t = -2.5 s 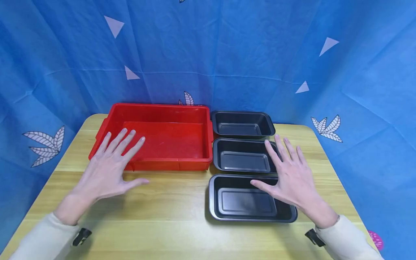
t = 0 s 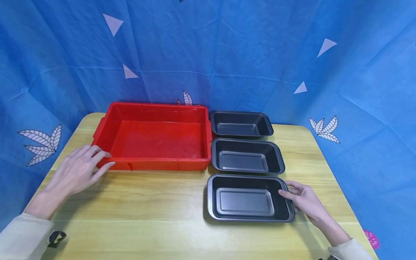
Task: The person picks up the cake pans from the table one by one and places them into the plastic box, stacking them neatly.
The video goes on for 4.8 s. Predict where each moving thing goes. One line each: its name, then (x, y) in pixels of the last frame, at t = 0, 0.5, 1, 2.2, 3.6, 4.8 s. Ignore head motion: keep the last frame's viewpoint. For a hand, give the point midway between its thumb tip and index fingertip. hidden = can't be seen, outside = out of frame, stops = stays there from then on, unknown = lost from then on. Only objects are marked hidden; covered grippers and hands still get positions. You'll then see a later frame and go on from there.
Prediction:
black metal loaf pan: (250, 198) (249, 198) (248, 197) (244, 193) (234, 146) (201, 129)
right hand: (279, 186) (278, 187) (278, 187) (278, 181) (270, 140) (239, 123)

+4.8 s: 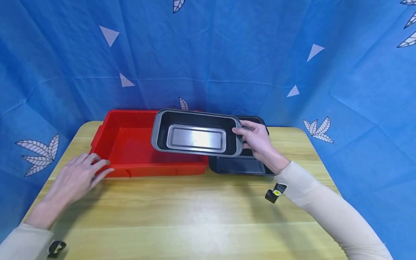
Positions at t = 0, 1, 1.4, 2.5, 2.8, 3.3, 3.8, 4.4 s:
black metal loaf pan: (197, 133) (172, 130) (161, 132) (150, 138) (147, 139) stops
right hand: (235, 126) (207, 122) (197, 122) (183, 125) (181, 128) (180, 130) (183, 129) (195, 123)

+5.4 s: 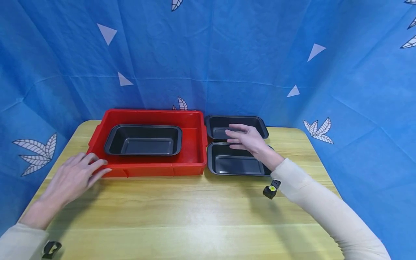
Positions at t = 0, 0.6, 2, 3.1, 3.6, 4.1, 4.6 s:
right hand: (229, 128) (254, 129) (279, 145) (271, 152) (270, 152) (273, 152) (277, 154)

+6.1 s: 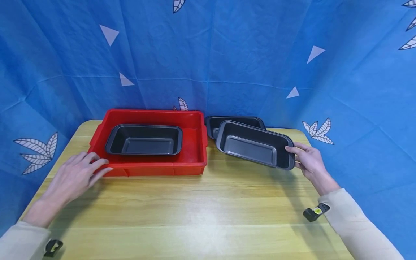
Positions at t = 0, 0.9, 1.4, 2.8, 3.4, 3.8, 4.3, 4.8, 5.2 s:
black metal loaf pan: (255, 145) (242, 133) (231, 131) (189, 125) (171, 128) (162, 129) (154, 131) (148, 133) (146, 135)
right hand: (286, 145) (275, 134) (265, 131) (227, 124) (210, 125) (201, 124) (191, 123) (184, 123) (181, 125)

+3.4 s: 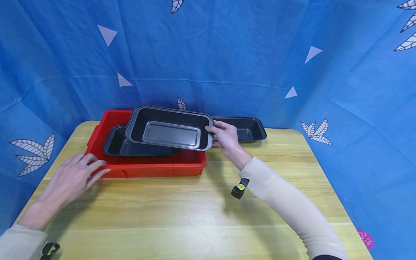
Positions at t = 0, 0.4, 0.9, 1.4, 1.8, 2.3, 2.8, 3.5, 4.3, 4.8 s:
black metal loaf pan: (170, 129) (161, 129) (152, 131) (146, 133) (144, 136) (143, 137) stops
right hand: (209, 125) (200, 124) (190, 123) (183, 124) (180, 125) (179, 127) (180, 129) (184, 128) (204, 121) (227, 117)

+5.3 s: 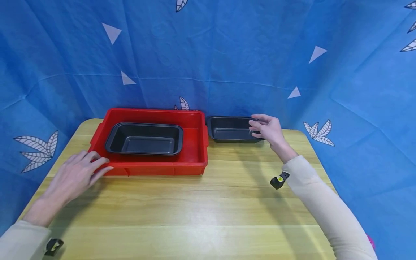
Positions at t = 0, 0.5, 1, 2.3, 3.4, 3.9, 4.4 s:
right hand: (251, 118) (269, 123) (272, 128) (264, 129) (265, 134) (268, 137) (271, 138)

